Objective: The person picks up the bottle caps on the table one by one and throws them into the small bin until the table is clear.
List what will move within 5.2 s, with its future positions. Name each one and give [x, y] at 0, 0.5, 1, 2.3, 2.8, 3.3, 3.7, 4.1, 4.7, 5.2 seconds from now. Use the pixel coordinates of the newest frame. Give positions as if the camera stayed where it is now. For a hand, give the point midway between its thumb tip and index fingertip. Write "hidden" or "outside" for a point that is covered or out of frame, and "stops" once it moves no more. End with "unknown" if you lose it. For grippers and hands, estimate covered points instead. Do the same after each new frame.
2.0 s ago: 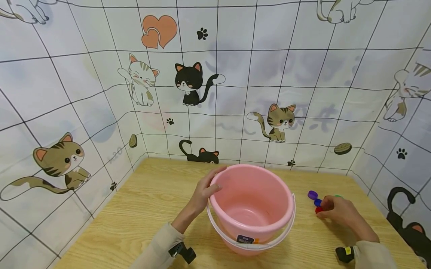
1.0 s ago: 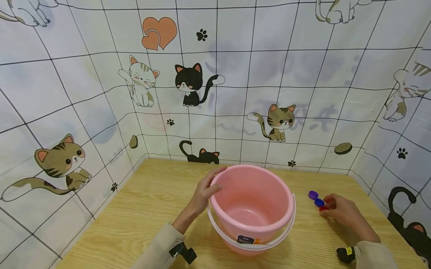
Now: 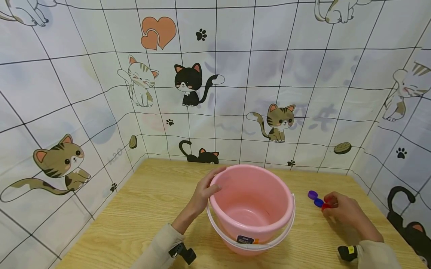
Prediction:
red bottle cap: [326, 206] [326, 204] [326, 203] [326, 198] [324, 196] [323, 194] [325, 193] [325, 192] [322, 190] [321, 189]
right hand: [327, 205] [327, 204] [327, 203] [327, 199] [326, 197] [324, 195] [326, 193] [325, 192] [323, 191] [321, 191]

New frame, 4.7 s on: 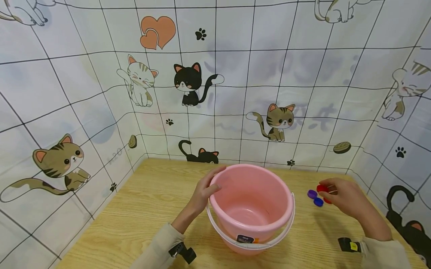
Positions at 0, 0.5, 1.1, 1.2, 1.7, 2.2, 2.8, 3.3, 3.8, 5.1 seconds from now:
red bottle cap: [322, 189] [321, 188] [320, 186] [318, 186] [315, 185] [306, 184] [300, 176] [293, 167] [286, 160] [264, 154]
right hand: [322, 191] [321, 190] [319, 188] [319, 188] [315, 187] [305, 185] [299, 178] [292, 169] [285, 163] [264, 157]

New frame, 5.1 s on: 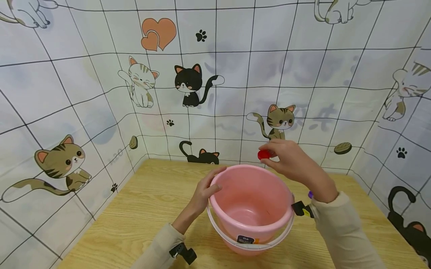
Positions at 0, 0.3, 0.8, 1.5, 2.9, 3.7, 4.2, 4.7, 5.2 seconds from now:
red bottle cap: [264, 155] [261, 154] [259, 155] [258, 156] [258, 155] [255, 169] [237, 218] stops
right hand: [264, 158] [262, 157] [259, 158] [258, 158] [259, 157] [258, 157] [259, 159] [269, 166] [292, 172]

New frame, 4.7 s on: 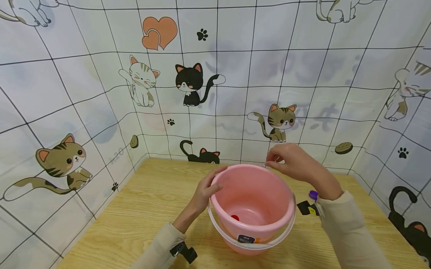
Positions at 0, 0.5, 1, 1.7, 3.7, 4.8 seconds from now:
right hand: [270, 165] [293, 171] [312, 185] [341, 189] [346, 206] [345, 208]

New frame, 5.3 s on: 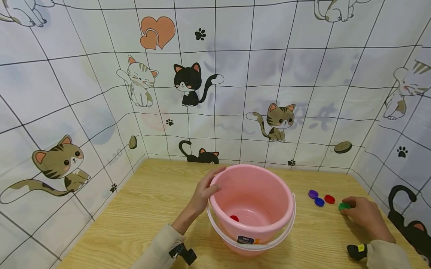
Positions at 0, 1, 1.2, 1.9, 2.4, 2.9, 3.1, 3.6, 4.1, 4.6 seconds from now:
green bottle cap: [344, 206] [345, 203] [344, 203] [341, 199] [339, 194] [337, 191] [337, 190] [335, 187] [332, 185] [325, 184]
right hand: [346, 207] [346, 204] [345, 203] [341, 199] [339, 194] [338, 191] [338, 190] [335, 188] [331, 187] [324, 185]

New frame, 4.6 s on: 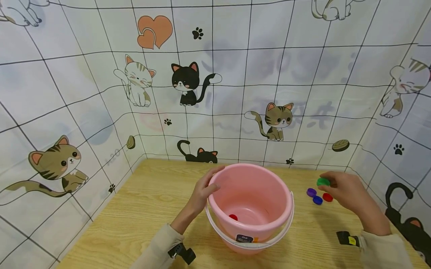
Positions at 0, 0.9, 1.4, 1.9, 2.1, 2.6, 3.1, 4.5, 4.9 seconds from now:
green bottle cap: [323, 182] [312, 179] [303, 176] [292, 169] [288, 166] [277, 160] [267, 154] [255, 153] [255, 153]
right hand: [322, 184] [310, 181] [303, 177] [292, 170] [287, 168] [277, 161] [267, 157] [255, 156] [255, 156]

